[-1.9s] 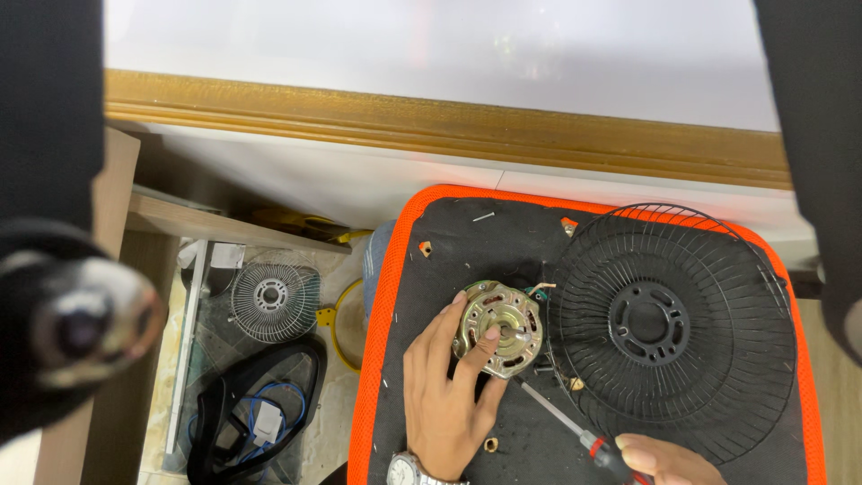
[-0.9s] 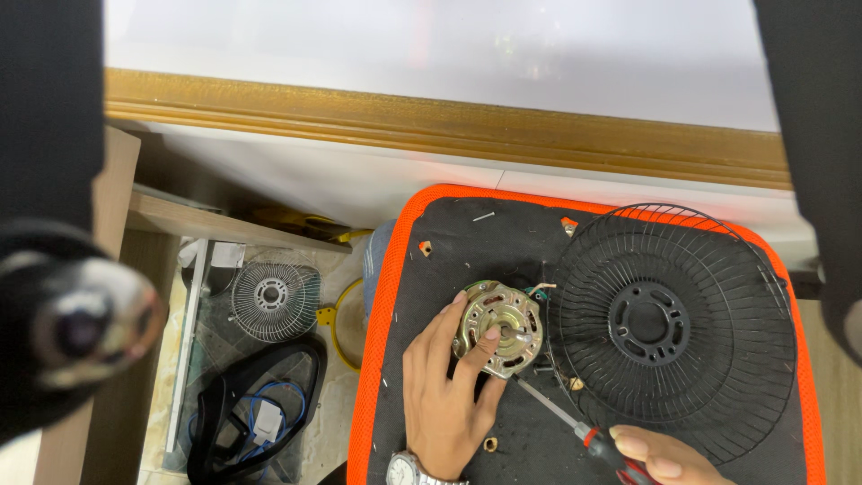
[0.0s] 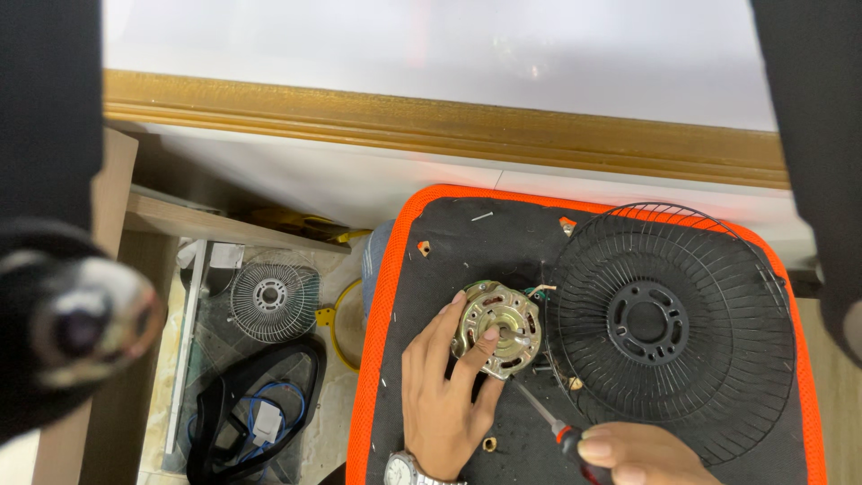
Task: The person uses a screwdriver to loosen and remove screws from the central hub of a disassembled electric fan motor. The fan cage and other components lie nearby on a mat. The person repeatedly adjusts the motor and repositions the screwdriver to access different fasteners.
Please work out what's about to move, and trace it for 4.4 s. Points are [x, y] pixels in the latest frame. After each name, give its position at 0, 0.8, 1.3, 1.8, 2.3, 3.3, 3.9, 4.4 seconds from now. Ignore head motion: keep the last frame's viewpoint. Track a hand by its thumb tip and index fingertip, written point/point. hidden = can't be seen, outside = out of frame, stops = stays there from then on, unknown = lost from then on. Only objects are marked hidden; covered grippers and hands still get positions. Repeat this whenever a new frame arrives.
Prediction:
red and black screwdriver: [568, 439] [577, 437] [582, 450] [592, 429] [578, 436] [588, 437] [601, 422] [601, 422]
right hand: [652, 480]/[632, 453] [642, 481]/[655, 455] [631, 466]/[649, 462] [664, 442]/[680, 429] outside/[664, 453] [664, 477]/[680, 450] [745, 481]/[713, 458] [761, 474]/[709, 444]

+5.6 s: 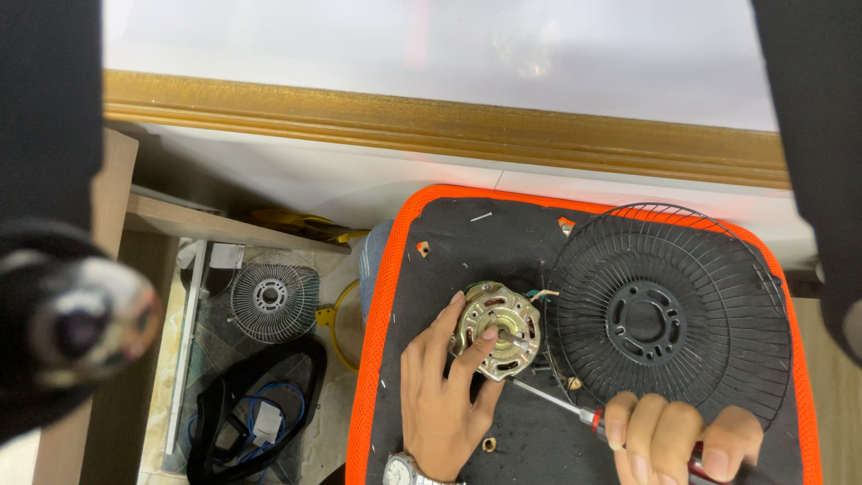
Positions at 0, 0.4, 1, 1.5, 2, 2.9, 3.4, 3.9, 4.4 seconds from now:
right hand: [753, 475]/[713, 467] [734, 477]/[718, 476] [742, 475]/[714, 471] [747, 468]/[716, 458] [725, 480]/[710, 461] [652, 474]/outside [729, 457]/[705, 478] [747, 469]/[715, 447] [740, 477]/[715, 465]

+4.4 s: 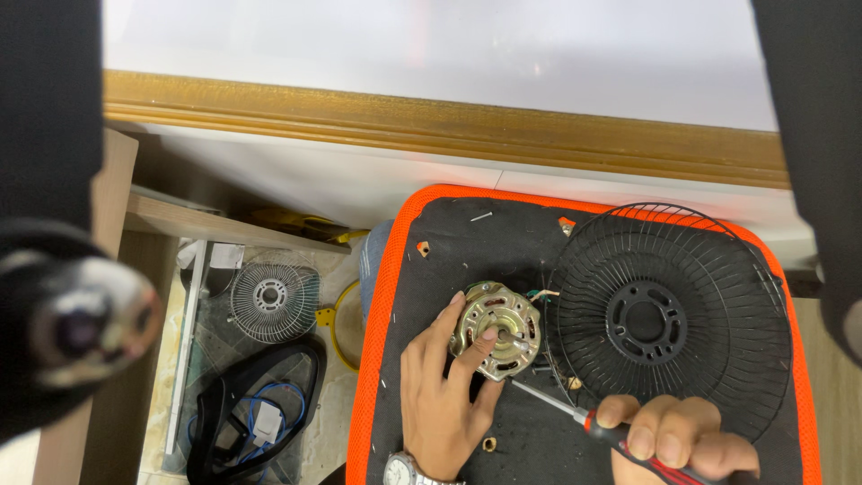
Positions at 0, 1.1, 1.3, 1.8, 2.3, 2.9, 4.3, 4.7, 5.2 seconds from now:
red and black screwdriver: [598, 426] [597, 429] [592, 433] [584, 428] [575, 419] [584, 436] [580, 426] [587, 420] [588, 433]
right hand: [740, 479]/[714, 466] outside/[712, 463] outside/[701, 475] outside/[682, 474] [669, 469]/[632, 414] [615, 463]/[655, 438] [624, 442]/[621, 402] [685, 459]/[654, 408] [659, 472]/[677, 434]

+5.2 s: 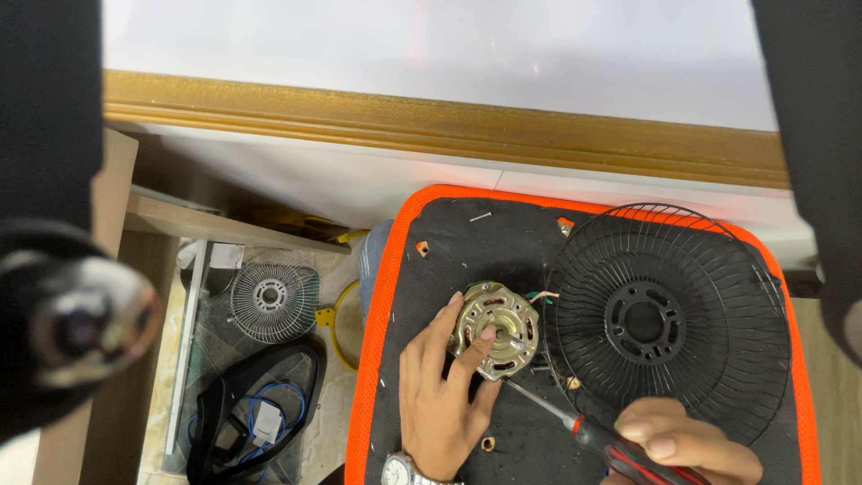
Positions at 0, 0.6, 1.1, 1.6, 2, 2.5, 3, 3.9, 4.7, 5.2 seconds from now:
red and black screwdriver: [587, 432] [574, 435] [572, 445] [564, 450] [571, 442] [567, 438] [574, 443] [578, 426] [576, 430] [566, 439]
left hand: [495, 381]/[487, 329] [495, 379]/[486, 327] [495, 379]/[471, 311] [493, 379]/[472, 307] [492, 378]/[490, 314] stops
right hand: [658, 472]/[676, 434] outside/[649, 458] [618, 474]/[637, 466] [620, 467]/[616, 456] [636, 480]/[640, 475] outside/[632, 474] [660, 480]/[652, 454] [632, 460]/[651, 425] [635, 469]/[634, 435] [659, 478]/[639, 441]

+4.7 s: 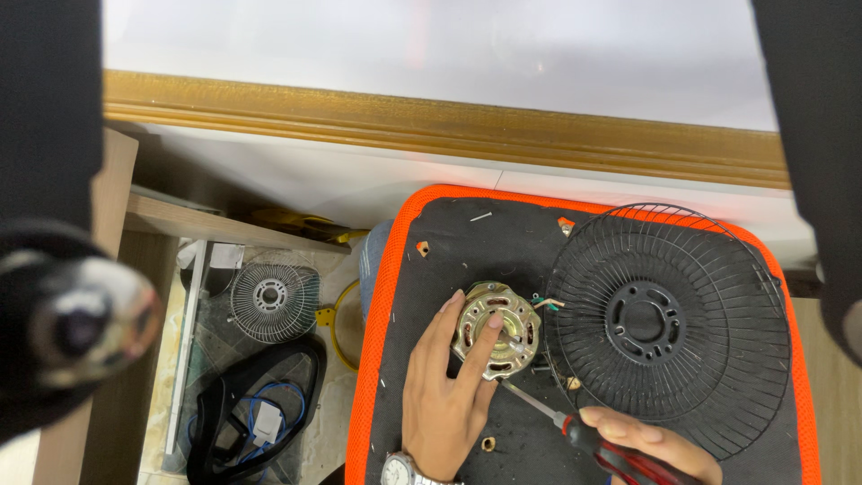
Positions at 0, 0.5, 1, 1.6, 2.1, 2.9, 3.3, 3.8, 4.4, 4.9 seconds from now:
red and black screwdriver: [576, 431] [566, 440] [568, 446] [564, 445] [578, 441] [583, 433] [582, 431] [585, 428] [574, 437] [574, 440]
left hand: [489, 380]/[495, 316] [489, 378]/[495, 315] [488, 381]/[496, 316] [488, 381]/[496, 316] [489, 383]/[497, 316] [490, 383]/[496, 316] [490, 383]/[497, 316] [490, 381]/[497, 316] [491, 378]/[476, 310] [483, 383]/[491, 322]
right hand: [636, 471]/[635, 436] [660, 480]/[640, 443] [671, 480]/[647, 448] [628, 469]/[631, 452] [663, 476]/[661, 442] [639, 476]/[659, 449] [642, 462]/[667, 434] [666, 472]/[686, 434] outside/[669, 455] [675, 471]/[659, 444]

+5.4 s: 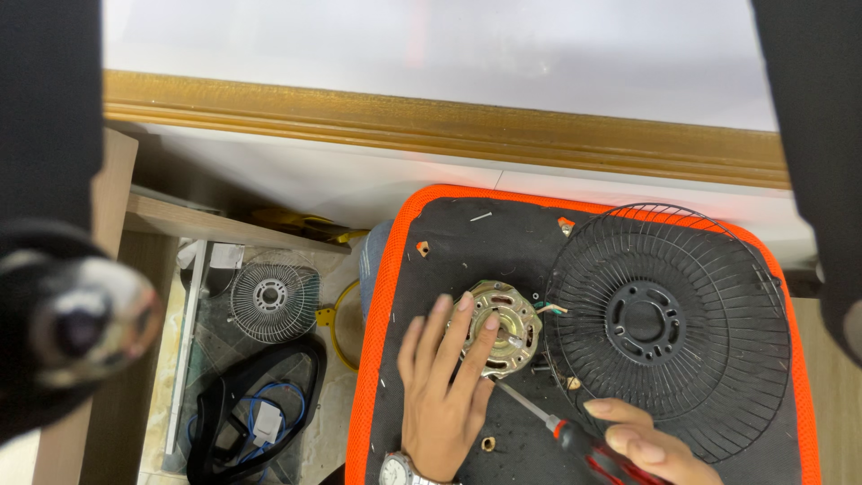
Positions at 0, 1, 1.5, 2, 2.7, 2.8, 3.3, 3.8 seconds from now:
red and black screwdriver: [568, 435] [575, 448] [589, 433] [587, 434] [589, 435] [591, 429] [593, 436] [588, 441]
right hand: outside/[657, 449] outside/[641, 477] [658, 479]/[668, 442] [675, 478]/[654, 428] [653, 470]/[670, 438] [640, 473]/[657, 436] [642, 479]/[675, 451] [678, 476]/[679, 443]

